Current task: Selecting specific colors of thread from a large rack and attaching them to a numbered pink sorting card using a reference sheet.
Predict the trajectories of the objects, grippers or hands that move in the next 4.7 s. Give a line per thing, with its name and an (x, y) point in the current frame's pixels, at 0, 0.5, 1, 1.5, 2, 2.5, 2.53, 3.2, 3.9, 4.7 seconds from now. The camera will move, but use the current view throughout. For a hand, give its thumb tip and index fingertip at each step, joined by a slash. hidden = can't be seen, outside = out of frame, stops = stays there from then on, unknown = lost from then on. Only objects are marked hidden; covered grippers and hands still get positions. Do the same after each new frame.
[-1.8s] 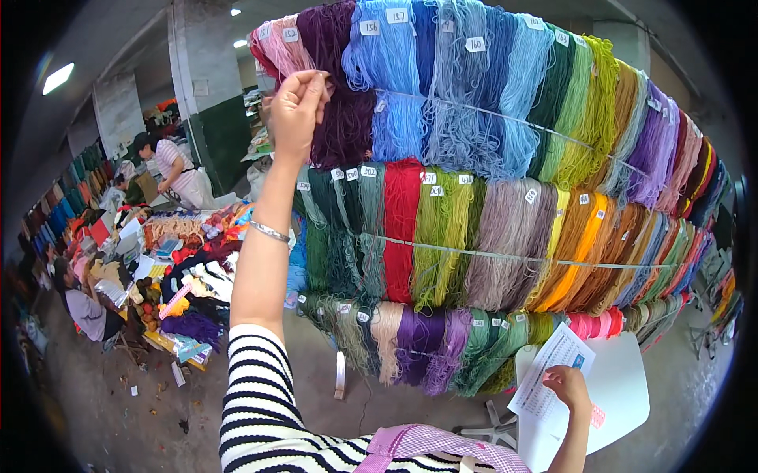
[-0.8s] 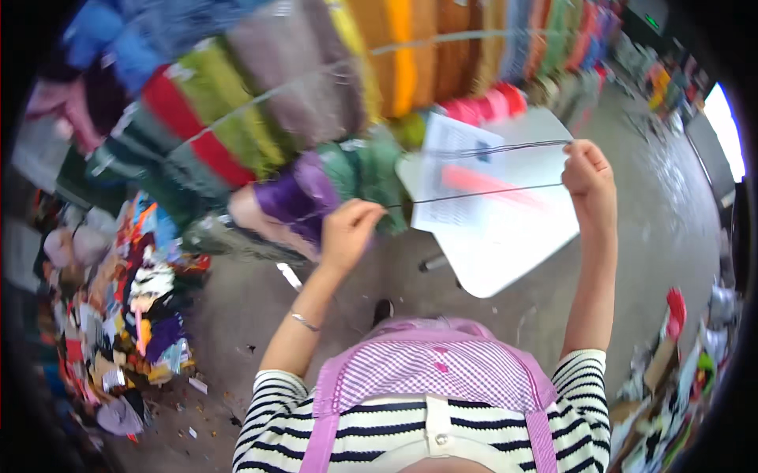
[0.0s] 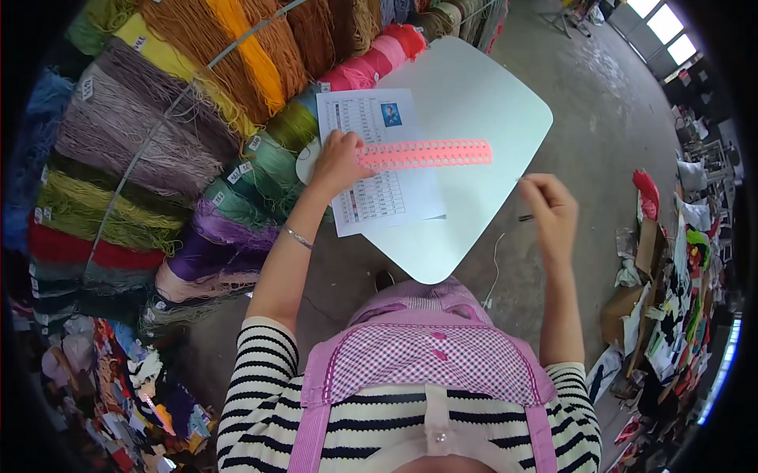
pink perforated sorting card: (425, 154) (439, 152) (461, 149) (480, 143) (471, 144) (498, 144) (499, 142) (481, 125) (478, 104) (478, 104)
printed reference sheet: (379, 166) (379, 166) (379, 166) (379, 166) (379, 166) (379, 166) (379, 166) (379, 166) (414, 130) (450, 111)
dark purple thread strands: (525, 218) (397, 161) (425, 161) (435, 155) (440, 155) (482, 166) (484, 160) (371, 177) (429, 137) (429, 137)
left hand: (367, 175)/(358, 146) (381, 170)/(384, 169) (401, 170)/(407, 164) (391, 166)/(399, 168) (391, 178)/(412, 174) (443, 187)/(440, 186) (443, 183)/(441, 183) (200, 262)/(203, 264) (424, 191)/(394, 175) (426, 212)/(415, 211)
right hand: (528, 185)/(526, 185) (408, 169)/(404, 167) (415, 184)/(417, 169) (429, 180)/(430, 139) (426, 185)/(427, 141) (467, 163)/(458, 134) (472, 151)/(464, 127) (434, 140)/(440, 142) (420, 105)/(416, 97) unknown

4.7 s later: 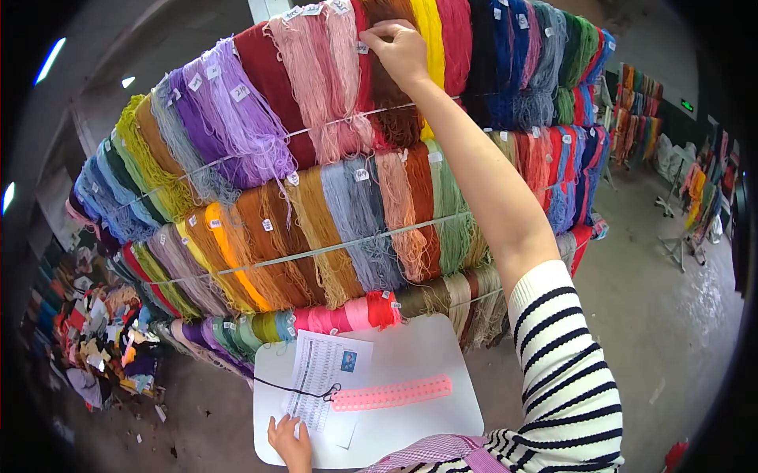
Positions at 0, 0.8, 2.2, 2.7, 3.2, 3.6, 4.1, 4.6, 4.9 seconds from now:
crimson thread strands: hidden (385, 15) (409, 85) (422, 115) (444, 110) (438, 85) (545, 380) (455, 365) (420, 390)
left hand: (304, 427)/(298, 421) (312, 429)/(307, 423) (405, 140)/(407, 141) (428, 224)/(437, 215) (396, 78)/(389, 66) (368, 31)/(359, 33) (358, 25)/outside (353, 214)/(351, 203) (319, 401)/(327, 399)
right hand: (366, 35)/(371, 32) (407, 33)/(402, 32) (443, 131)/(429, 130) (479, 201)/(464, 215) (501, 179)/(485, 191) (516, 204)/(506, 217) (566, 404)/(570, 408) (472, 369)/(465, 361) (355, 399)/(355, 397)

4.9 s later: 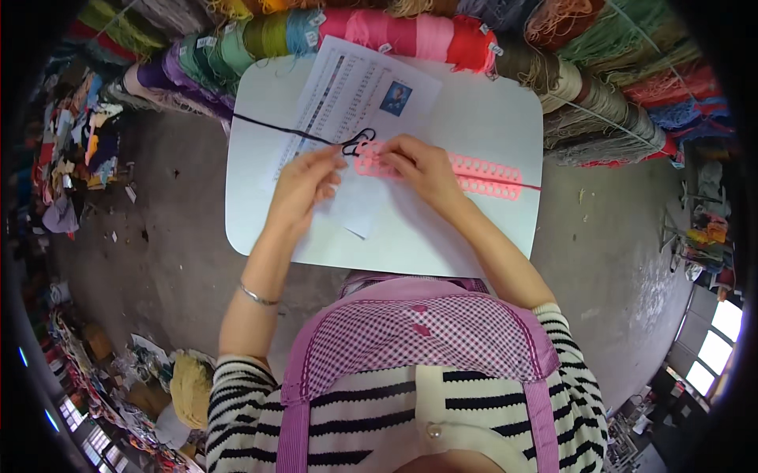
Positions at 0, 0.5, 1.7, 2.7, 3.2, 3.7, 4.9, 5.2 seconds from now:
pink perforated sorting card: (450, 171) (440, 173) (468, 211) (449, 219) (434, 217) (451, 190) (470, 175) (470, 175)
crimson thread strands: (486, 180) (476, 178) (491, 188) (486, 196) (409, 175) (318, 159) (310, 187) (310, 187)
left hand: (338, 158)/(346, 153) (352, 173)/(361, 171) (373, 164)/(381, 160) (391, 190)/(404, 170) (359, 177)/(359, 178) (274, 181)/(260, 142) (338, 198)/(330, 187) (347, 200)/(344, 195)
right hand: (389, 162)/(388, 158) (378, 183)/(373, 172) (397, 173)/(397, 153) (398, 172)/(403, 140) (419, 159)/(414, 169) (402, 136)/(403, 130) unknown

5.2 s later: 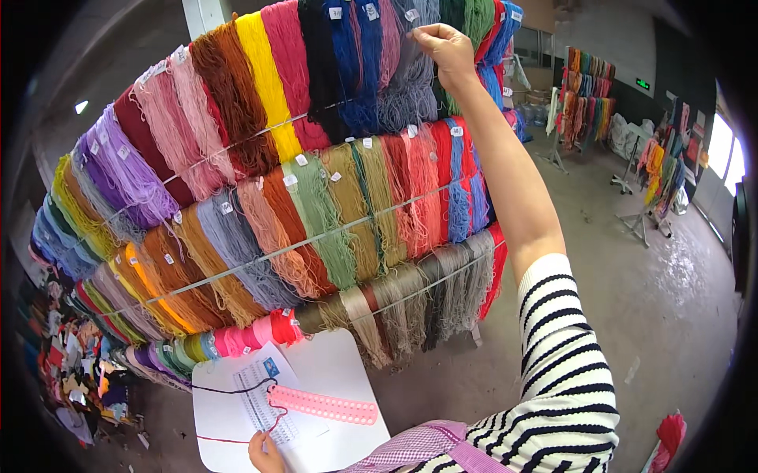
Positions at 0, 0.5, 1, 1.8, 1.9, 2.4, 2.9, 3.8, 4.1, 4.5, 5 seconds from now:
pink perforated sorting card: (323, 406) (323, 406) (323, 406) (323, 406) (323, 406) (314, 410) (325, 422) (327, 432) (335, 435) (331, 420) (334, 410)
dark gray thread strands: (410, 32) (402, 33) (402, 31) (299, 422) (330, 394) (303, 377) (300, 386) (308, 401) (237, 432) (254, 428) (249, 447)
left hand: (266, 440)/(264, 438) (269, 443)/(268, 439) (269, 442)/(268, 439) (279, 430)/(288, 426) (269, 435)/(275, 431) (253, 432)/(249, 425) (275, 415)/(281, 408) (291, 416)/(296, 417) (197, 450)/(200, 458) (232, 441)/(212, 421) (312, 429)/(290, 411)
right hand: (416, 32)/(415, 32) (415, 27)/(411, 27) (411, 31)/(407, 29) (339, 360)/(334, 360) (409, 257)/(404, 260) (297, 394)/(294, 390) (284, 405)/(282, 400) (288, 416)/(283, 401) (294, 419)/(287, 406) (299, 410)/(286, 404) (329, 241)/(329, 232)

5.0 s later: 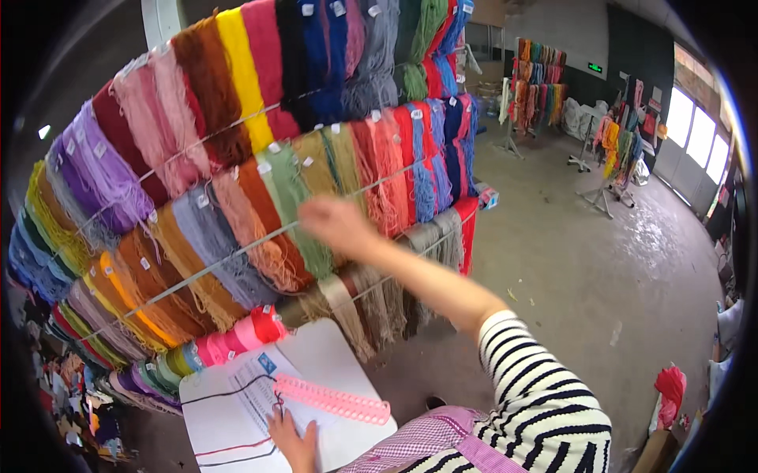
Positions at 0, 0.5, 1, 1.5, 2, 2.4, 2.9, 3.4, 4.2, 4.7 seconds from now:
pink perforated sorting card: (333, 400) (333, 400) (333, 400) (333, 400) (333, 400) (333, 400) (343, 406) (345, 403) (348, 411) (342, 406)
light blue-gray thread strands: hidden (377, 26) (391, 23) (400, 29) (476, 325) (342, 354) (333, 368) (338, 373) (256, 459) (269, 444)
left hand: (311, 428)/(285, 414) (306, 406)/(303, 403) (300, 418)/(299, 414) (305, 425)/(305, 425) (291, 448)/(291, 445) (287, 405)/(292, 399) (290, 401)/(295, 397) (280, 413)/(283, 407) outside (221, 430)/(223, 427)
right hand: (308, 223)/(307, 215) (380, 25)/(388, 24) (389, 23)/(385, 23) (408, 26)/(400, 24) (475, 297)/(477, 296) (308, 379)/(304, 376) (301, 396)/(294, 387) (305, 399)/(296, 388) (311, 406)/(298, 394) (310, 377)/(296, 361)

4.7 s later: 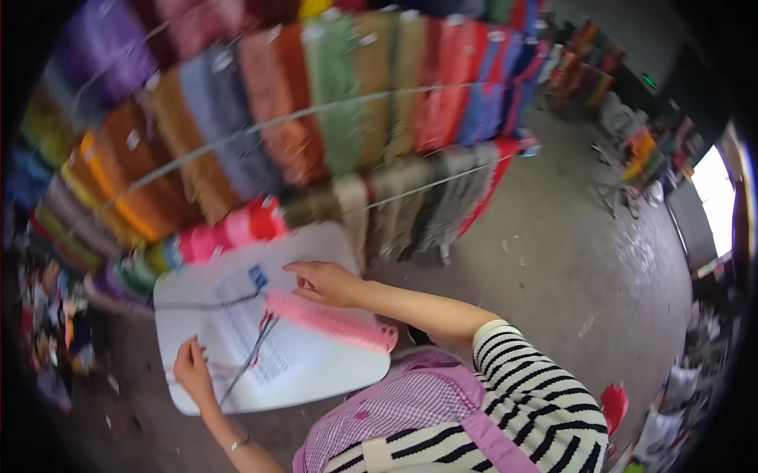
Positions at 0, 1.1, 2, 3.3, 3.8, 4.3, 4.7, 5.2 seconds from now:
pink perforated sorting card: (330, 322) (330, 322) (330, 322) (330, 322) (330, 322) (336, 333) (346, 329) (347, 333)
red thread strands: hidden (506, 44) (515, 58) (509, 259) (359, 275) (349, 289) (355, 289) (294, 330)
left hand: (194, 344)/(197, 339) (323, 271)/(322, 269) (329, 284)/(328, 284) (318, 319)/(320, 317) (286, 335)/(288, 326) (288, 327)/(292, 320) (301, 325)/(304, 321) (278, 340)/(283, 331)
right hand: (303, 290)/(291, 269) (507, 52)/(511, 48) (518, 64)/(516, 59) (515, 268)/(517, 267) (337, 288)/(331, 286) (300, 319)/(295, 312) (312, 325)/(305, 315) (313, 330)/(305, 318)

